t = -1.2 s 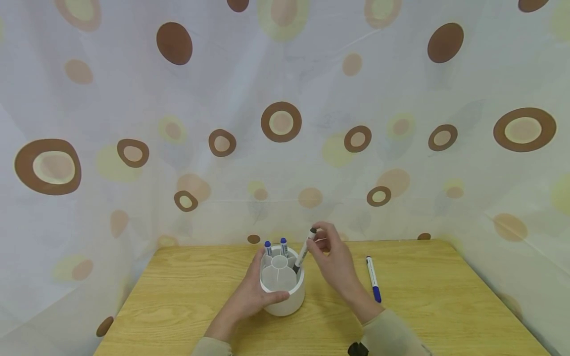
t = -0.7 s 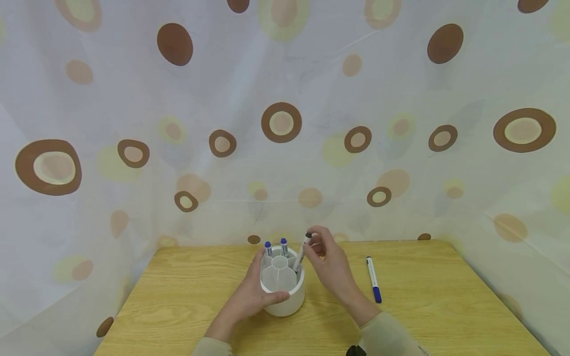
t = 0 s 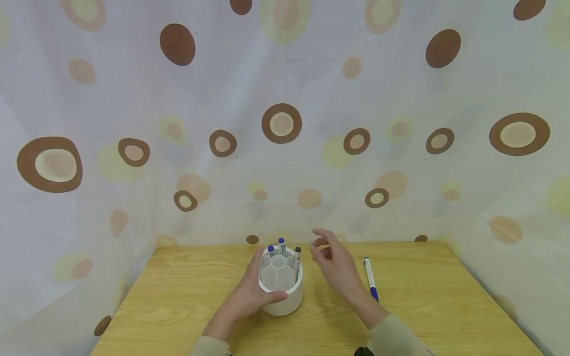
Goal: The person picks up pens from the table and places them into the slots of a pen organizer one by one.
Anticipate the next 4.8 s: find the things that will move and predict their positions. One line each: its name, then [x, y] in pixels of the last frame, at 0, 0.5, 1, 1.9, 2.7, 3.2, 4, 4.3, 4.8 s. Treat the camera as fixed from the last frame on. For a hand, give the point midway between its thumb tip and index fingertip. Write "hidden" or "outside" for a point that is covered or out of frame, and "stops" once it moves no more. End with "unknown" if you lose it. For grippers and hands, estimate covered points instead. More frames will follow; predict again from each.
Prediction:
right hand: [317, 237] [326, 241] [335, 245] [358, 250] [371, 252] [370, 253] [370, 256] stops

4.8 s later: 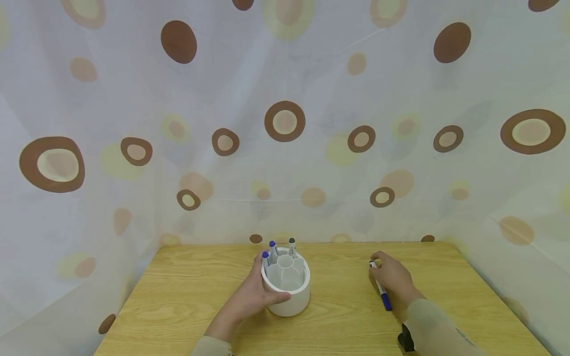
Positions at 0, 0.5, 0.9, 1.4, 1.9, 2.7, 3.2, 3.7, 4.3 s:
white marker with blue cap: [380, 286] [374, 279] [364, 271] [349, 264] [336, 256] [317, 252] [310, 256] [305, 261] [304, 263]
right hand: [374, 259] [372, 251] [367, 244] [357, 237] [347, 233] [330, 233] [321, 237] [315, 241] [313, 242]

